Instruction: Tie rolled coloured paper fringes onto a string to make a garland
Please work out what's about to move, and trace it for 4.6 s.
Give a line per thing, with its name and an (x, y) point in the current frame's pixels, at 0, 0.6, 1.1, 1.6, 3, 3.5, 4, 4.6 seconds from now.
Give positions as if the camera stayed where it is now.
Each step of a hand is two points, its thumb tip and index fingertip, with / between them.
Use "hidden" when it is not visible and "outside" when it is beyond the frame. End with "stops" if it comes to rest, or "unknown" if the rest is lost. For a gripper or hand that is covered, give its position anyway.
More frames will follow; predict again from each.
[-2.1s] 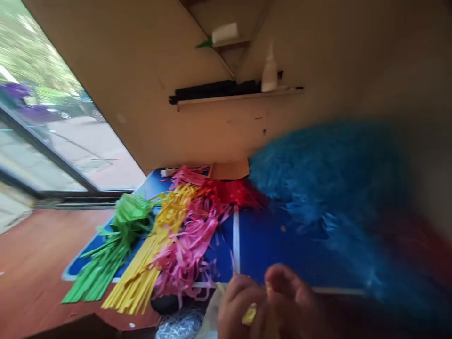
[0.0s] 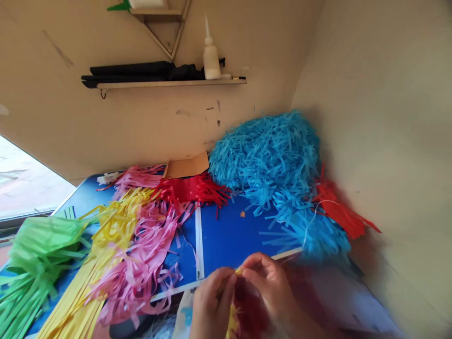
yellow paper fringe tassel: (232, 311) (242, 298) (241, 305) (240, 317) hidden hidden (248, 314) (229, 319)
white string: (312, 217) (312, 217) (312, 217) (312, 217) (308, 209) (311, 205) (262, 273) (236, 281)
left hand: (235, 275)/(236, 280) (249, 288)/(250, 298) (253, 294)/(253, 293) (247, 291)/(253, 293) unknown
right hand: (243, 269)/(244, 269) (255, 284)/(255, 282) (256, 287)/(256, 291) (261, 288)/(261, 294) (339, 194)/(333, 186) (309, 216)/(305, 200) (265, 234)/(264, 232) (235, 283)/(242, 276)

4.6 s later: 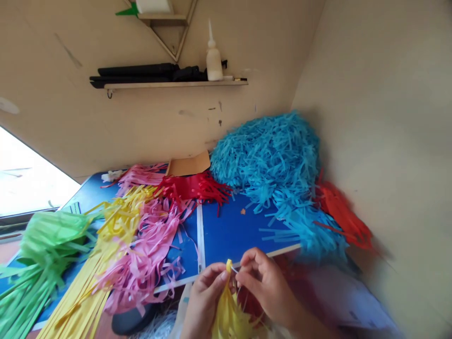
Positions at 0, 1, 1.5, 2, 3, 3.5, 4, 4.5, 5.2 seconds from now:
yellow paper fringe tassel: (229, 309) outside (211, 293) stops
green paper fringe: (55, 237) (55, 237) (55, 237) (51, 242) (196, 229) (197, 241) (213, 248) (219, 238) (221, 242)
white string: (236, 273) (283, 242) hidden hidden (296, 204) stops
left hand: (228, 273)/(226, 271) (202, 293)/(209, 295) (183, 282)/(187, 276) (17, 215)/(2, 219) (180, 247)/(190, 238) (154, 268)/(160, 267) (194, 253)/(207, 241) (206, 257)/(219, 246) (211, 250)/(212, 249)

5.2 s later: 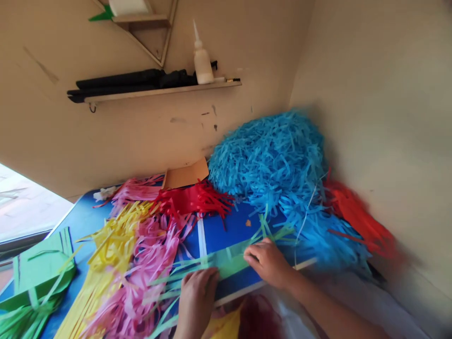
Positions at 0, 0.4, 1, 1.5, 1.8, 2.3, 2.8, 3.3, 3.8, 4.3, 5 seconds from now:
green paper fringe: (227, 261) (229, 256) (231, 255) (231, 254) (234, 251) (231, 250) (233, 249) (227, 250) stops
left hand: (217, 274)/(219, 272) (215, 258)/(215, 265) (216, 256)/(218, 254) (216, 267)/(226, 264) (214, 264)/(222, 262) (218, 251)/(214, 262) (213, 256)/(219, 256) (216, 257)/(220, 256) (211, 259)/(212, 261) (212, 251)/(212, 257) (220, 252)/(224, 254)
right hand: (247, 255)/(248, 260) (246, 248)/(246, 251) (249, 242)/(251, 242) (248, 264)/(236, 257) (247, 254)/(245, 254) (243, 244)/(247, 247) (245, 239)/(244, 238) (236, 248)/(235, 249) (243, 248)/(246, 246) (244, 242)/(247, 243) (234, 247)/(237, 248)

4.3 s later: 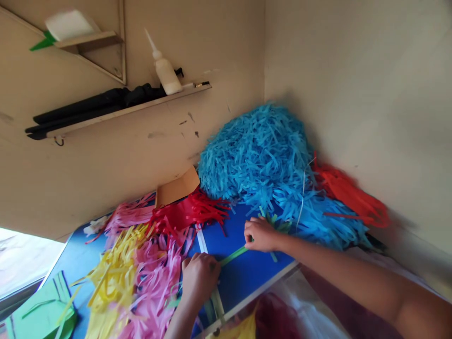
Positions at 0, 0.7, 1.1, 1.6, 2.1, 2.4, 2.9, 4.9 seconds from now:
green paper fringe: (232, 255) (231, 256) (232, 258) (237, 260) (236, 261) (235, 262) (233, 259) (244, 336)
left hand: (216, 261)/(217, 267) (223, 261)/(228, 262) (221, 266)/(229, 266) (221, 270)/(224, 274) (221, 269)/(225, 268) (230, 269)/(238, 265) (227, 264)/(233, 267) (230, 316)/(238, 314)
right hand: (247, 245)/(250, 245) (237, 252)/(240, 252) (237, 253)/(242, 256) (250, 250)/(252, 251) (251, 246)/(253, 248) (245, 254)/(244, 255) (237, 259)/(241, 262) (231, 209)/(230, 209)

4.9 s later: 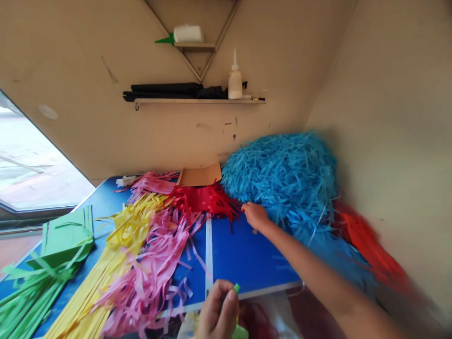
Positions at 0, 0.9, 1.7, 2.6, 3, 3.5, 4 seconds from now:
green paper fringe: (238, 315) (241, 331) (235, 300) (252, 314) (247, 310) (247, 315) (248, 317)
left hand: (233, 292)/(234, 298) (247, 287)/(243, 293) (229, 246)/(226, 246) (257, 290)/(260, 294) (255, 296)/(259, 304) (256, 304)/(260, 307) (262, 307)/(264, 310)
right hand: (245, 211)/(243, 211) (249, 284)/(244, 284) (251, 258)/(249, 256) (265, 288)/(264, 279) (262, 295)/(262, 288) (263, 304)/(261, 291) (269, 300)/(270, 307)

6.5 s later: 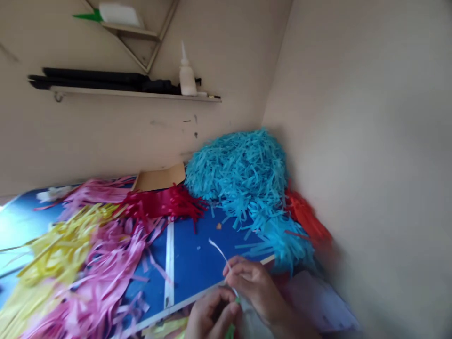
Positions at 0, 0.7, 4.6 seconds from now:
green paper fringe: (232, 325) outside hidden
white string: (226, 262) (221, 278) (246, 244)
orange-red paper fringe: (307, 215) (307, 215) (315, 168)
left hand: (235, 302)/(236, 311) (203, 294)/(202, 291) unknown
right hand: (226, 279)/(226, 287) (223, 289)/(220, 303) (283, 151)/(279, 154)

